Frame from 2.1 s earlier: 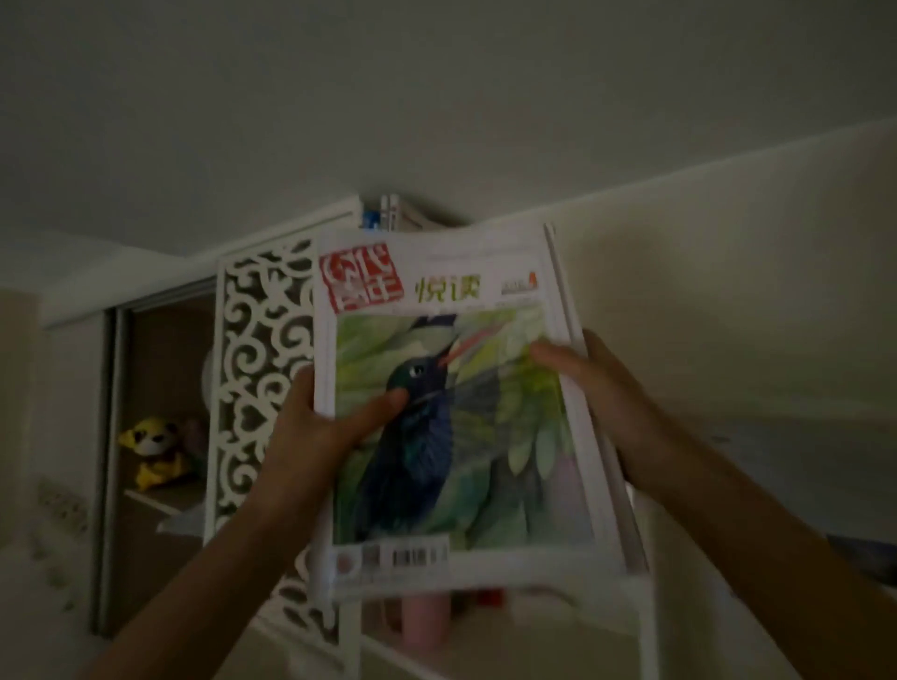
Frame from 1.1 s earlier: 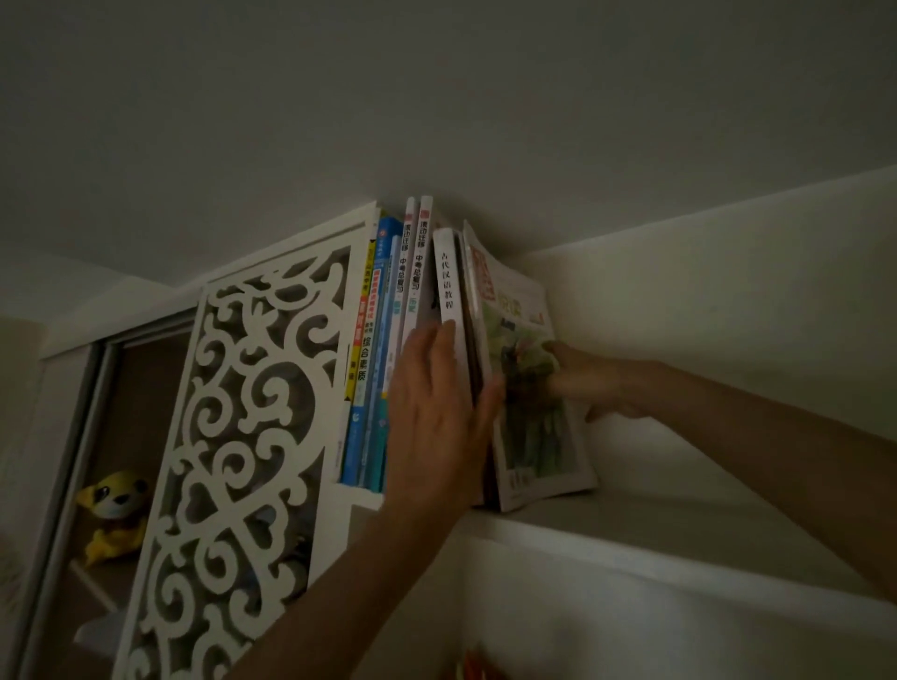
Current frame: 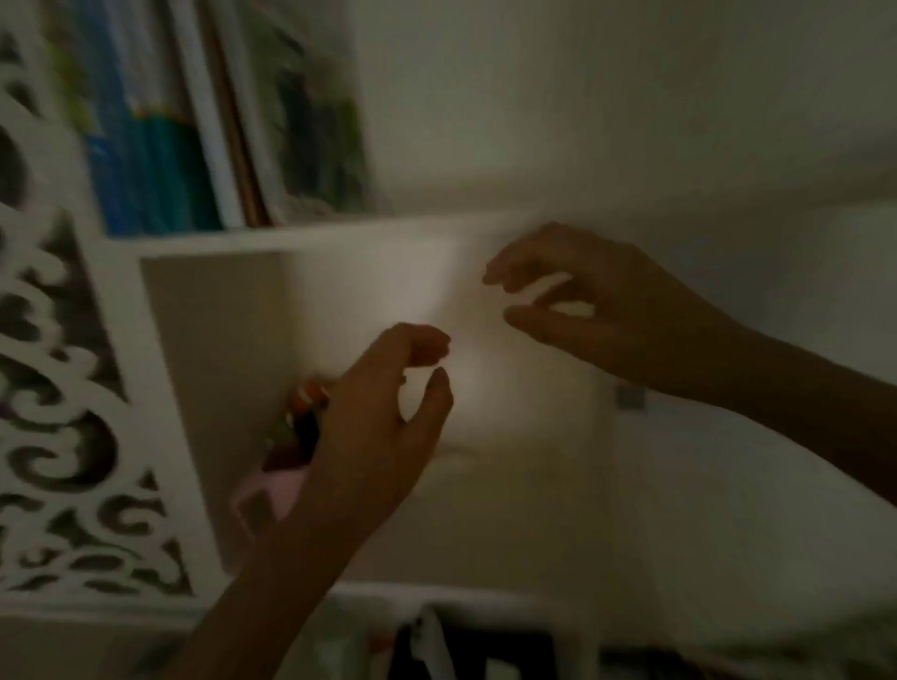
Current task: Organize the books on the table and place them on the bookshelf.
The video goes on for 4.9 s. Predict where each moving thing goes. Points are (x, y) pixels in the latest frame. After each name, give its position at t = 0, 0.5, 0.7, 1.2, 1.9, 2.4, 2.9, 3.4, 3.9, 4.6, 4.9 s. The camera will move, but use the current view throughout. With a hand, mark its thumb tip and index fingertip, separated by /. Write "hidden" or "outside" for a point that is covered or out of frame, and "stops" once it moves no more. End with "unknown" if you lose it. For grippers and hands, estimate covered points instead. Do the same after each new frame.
green insect book: hidden hidden hidden hidden (838, 672) (838, 672) (838, 672) (838, 672) outside outside outside
left hand: (449, 362)/(462, 345) outside outside outside outside outside/(796, 639) outside outside outside outside outside
right hand: (497, 319)/(480, 284) outside outside outside outside outside/(799, 670) outside outside outside outside outside

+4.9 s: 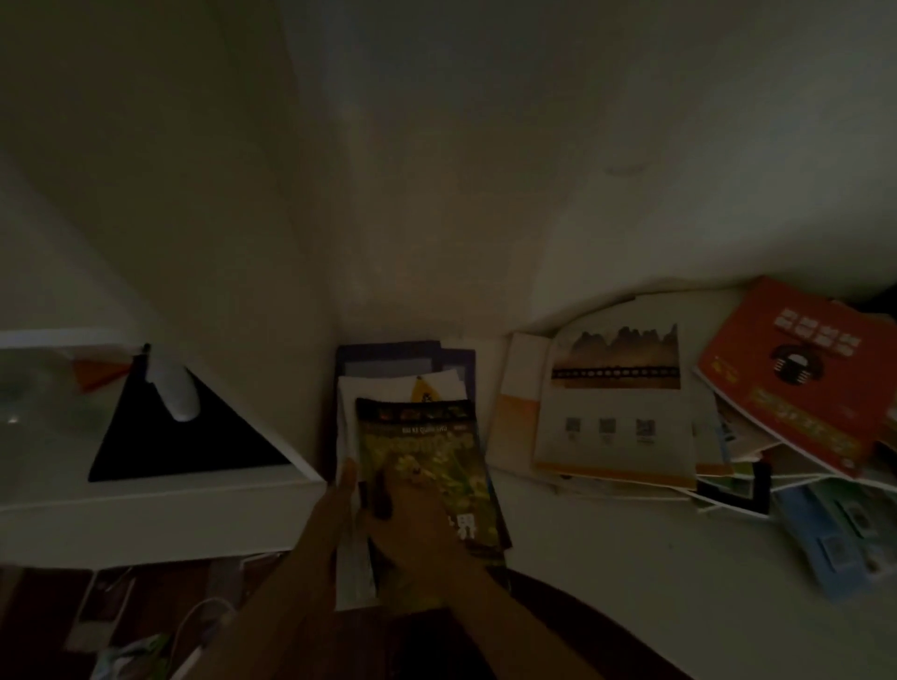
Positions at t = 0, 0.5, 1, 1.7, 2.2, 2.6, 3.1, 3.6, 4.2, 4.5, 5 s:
book stack with white calligraphy and photo cover: (367, 470) (392, 399) (387, 400) (353, 433) (350, 423) hidden hidden hidden hidden hidden hidden
green insect book: (428, 484) (479, 478) (451, 461) (355, 417) (355, 455) hidden hidden hidden hidden hidden hidden
Reader magazine with children cover and mountain back: (617, 400) (623, 394) (581, 406) (431, 469) (447, 509) (169, 563) hidden hidden hidden hidden hidden
left hand: (355, 466)/(374, 481) (430, 470)/(412, 437) (415, 441)/(402, 407) (394, 461)/(381, 444) (409, 526)/(379, 447) unknown
right hand: (363, 501)/(373, 485) (650, 432)/(699, 446) (575, 457)/(636, 447) (393, 508)/(387, 501) (501, 484)/(484, 472) (382, 449)/(366, 374) unknown

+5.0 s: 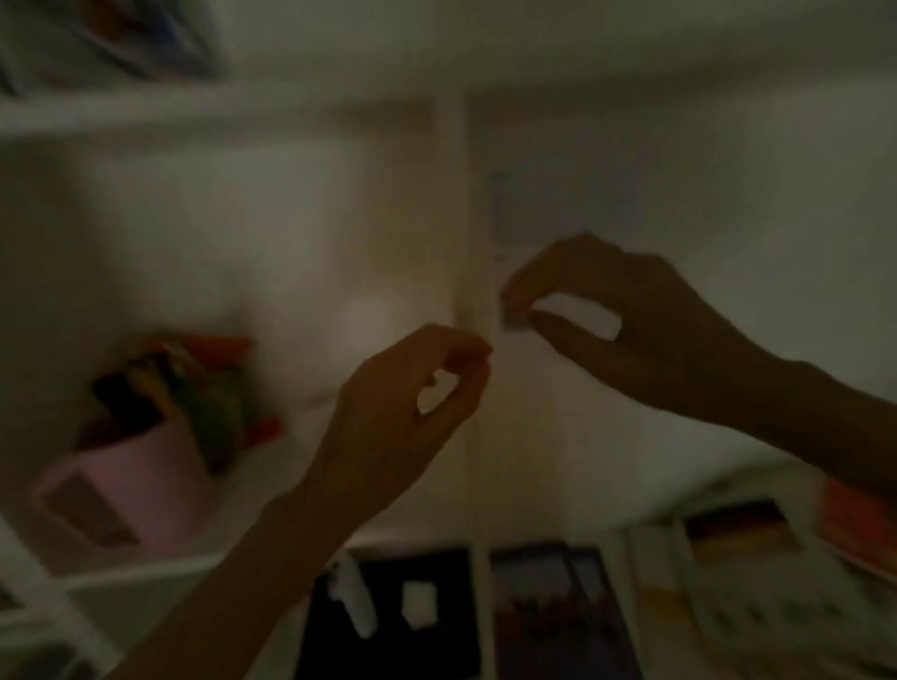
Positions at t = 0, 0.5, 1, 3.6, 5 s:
magazine with sunset back cover: (757, 575) (757, 575) (773, 581) (755, 495) hidden
red microphone book: (862, 522) (862, 522) (862, 522) (811, 587) outside
Reader magazine with couple cover and tree back: outside outside outside outside (836, 595)
left hand: (490, 367)/(498, 354) (726, 639)/(721, 620) (795, 645)/(764, 612) (793, 532)/(777, 529) (816, 572)/(795, 556)
right hand: (520, 316)/(500, 307) outside/(876, 608) (808, 575)/(799, 550) outside outside

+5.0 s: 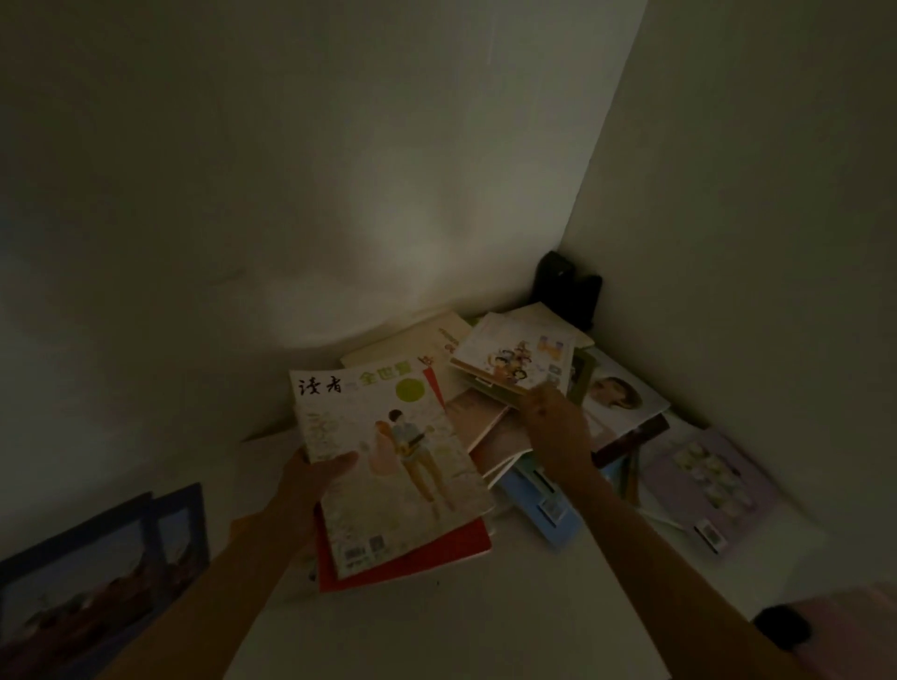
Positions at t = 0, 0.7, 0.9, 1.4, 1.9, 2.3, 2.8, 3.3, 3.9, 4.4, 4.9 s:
red microphone book: (413, 554) (410, 550) (373, 560) (380, 575) (315, 584) (319, 583) (316, 587) (393, 580) (401, 578) (379, 581) (377, 580)
Reader magazine with couple cover and tree back: (388, 463) (349, 472) (311, 386) (311, 411) (311, 435) (323, 450) (341, 478) (354, 438) (368, 394) (339, 475) (357, 524)
Reader magazine with horse cover and cartoon back: (514, 353) (443, 400) (396, 439) (379, 462) (414, 471) (451, 469) (476, 479) (384, 455) (513, 475) (511, 447) (455, 429)
land animals book with camel cover and zebra back: hidden hidden hidden hidden (331, 446) (358, 500) (388, 511) (397, 543) (375, 499) (392, 452) (354, 427)
left hand: (360, 456)/(354, 440) (323, 402)/(360, 419) (318, 401)/(361, 409) (346, 441)/(355, 435) (342, 450)/(347, 443) (349, 469)/(344, 457) (349, 463)/(347, 453) (265, 420)/(337, 435) (340, 452)/(344, 442) (322, 434)/(341, 443) (316, 425)/(346, 432)
right hand: (524, 392)/(526, 399) (469, 455)/(459, 436) (408, 504)/(399, 492) (408, 513)/(405, 494) (462, 447)/(461, 463) (484, 451)/(493, 446) (504, 467)/(507, 437) (405, 388)/(391, 374) (539, 485)/(543, 457) (531, 461)/(549, 440) (489, 427)/(509, 408)

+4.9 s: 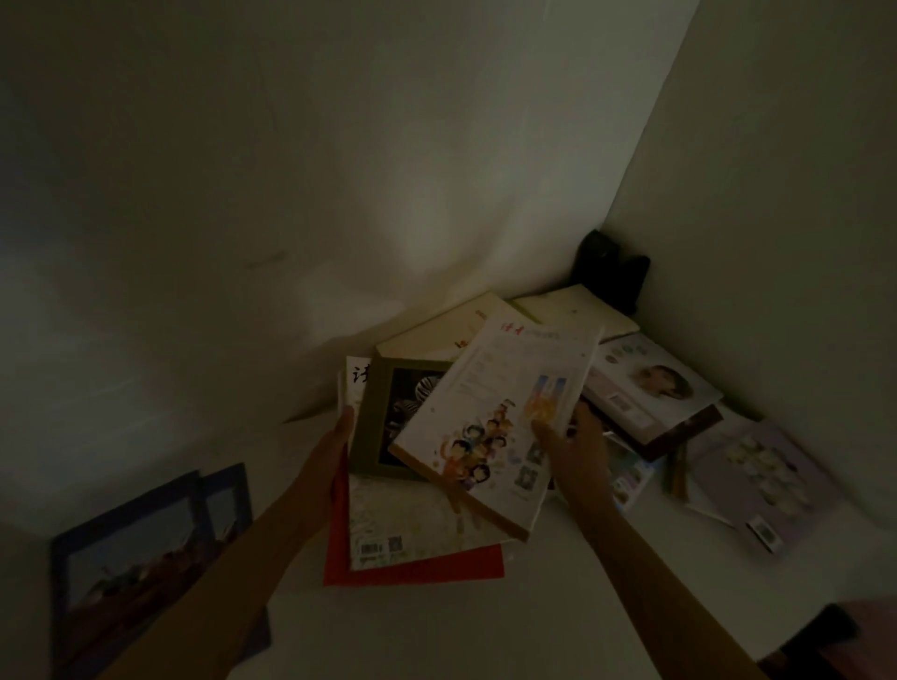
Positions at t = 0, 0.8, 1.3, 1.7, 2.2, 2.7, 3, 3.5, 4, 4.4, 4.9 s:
red microphone book: (421, 568) (334, 545) (337, 551) (339, 549) (335, 555) (334, 552) (342, 567) (365, 572) (364, 638) outside hidden
Reader magazine with couple cover and tree back: (399, 512) (356, 377) (395, 366) (365, 368) (367, 367) (367, 370) (366, 370) hidden hidden hidden hidden
Reader magazine with horse cover and cartoon back: (498, 418) (431, 477) (432, 481) (428, 587) (441, 581) (443, 585) (547, 443) (430, 442) (375, 465) outside hidden
land animals book with camel cover and zebra back: (395, 414) (524, 408) (563, 308) (421, 473) (429, 473) (423, 474) (429, 474) (371, 557) (356, 626) hidden hidden
left hand: (358, 411)/(387, 419) (376, 437)/(376, 429) (357, 428)/(378, 429) (357, 430)/(383, 431) (378, 433)/(380, 432) (360, 445)/(376, 433) (363, 445)/(373, 433) (348, 407)/(381, 421) (339, 502)/(336, 419) outside unknown
right hand: (535, 417)/(554, 398) (535, 424)/(537, 412) (603, 362)/(596, 367) (468, 534)/(446, 516) (477, 442)/(489, 448) (486, 420)/(476, 420) (580, 377)/(578, 382) (365, 395)/(363, 405) (429, 440)/(434, 455) (120, 389)/(127, 297) unknown

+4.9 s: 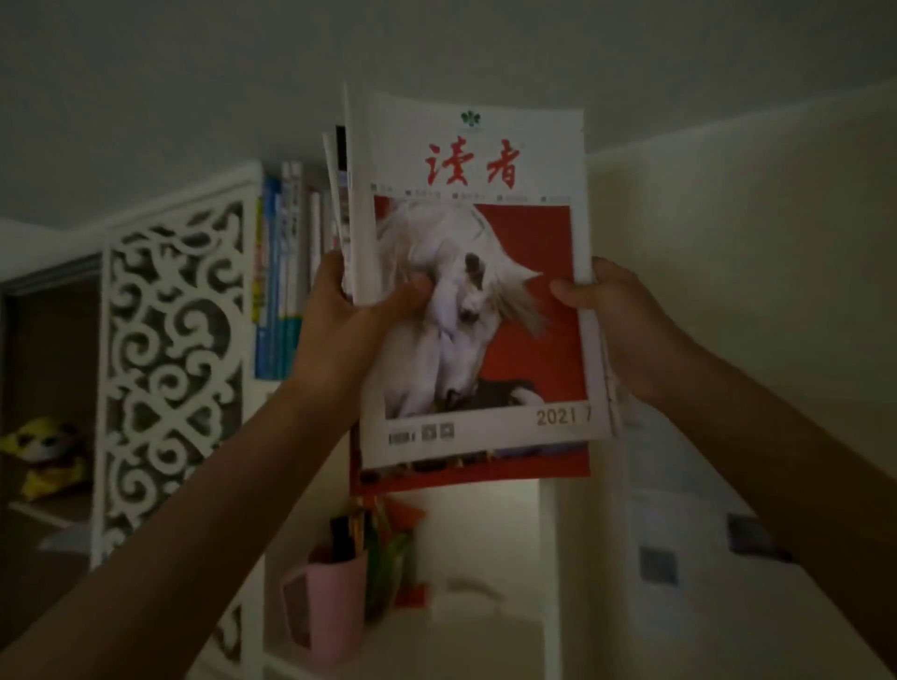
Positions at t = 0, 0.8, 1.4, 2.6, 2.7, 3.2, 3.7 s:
red microphone book: (476, 468) (344, 228) (350, 242) hidden hidden hidden hidden
Reader magazine with horse cover and cartoon back: (479, 280) (409, 299) (412, 290) hidden hidden hidden hidden
land animals book with camel cover and zebra back: (342, 151) (352, 222) (362, 237) hidden hidden hidden hidden
left hand: (432, 276)/(389, 239) (401, 314)/(354, 246) (397, 355)/(364, 274) outside outside outside unknown
right hand: (548, 282)/(536, 265) (402, 320)/(410, 268) (406, 362)/(397, 279) outside outside unknown

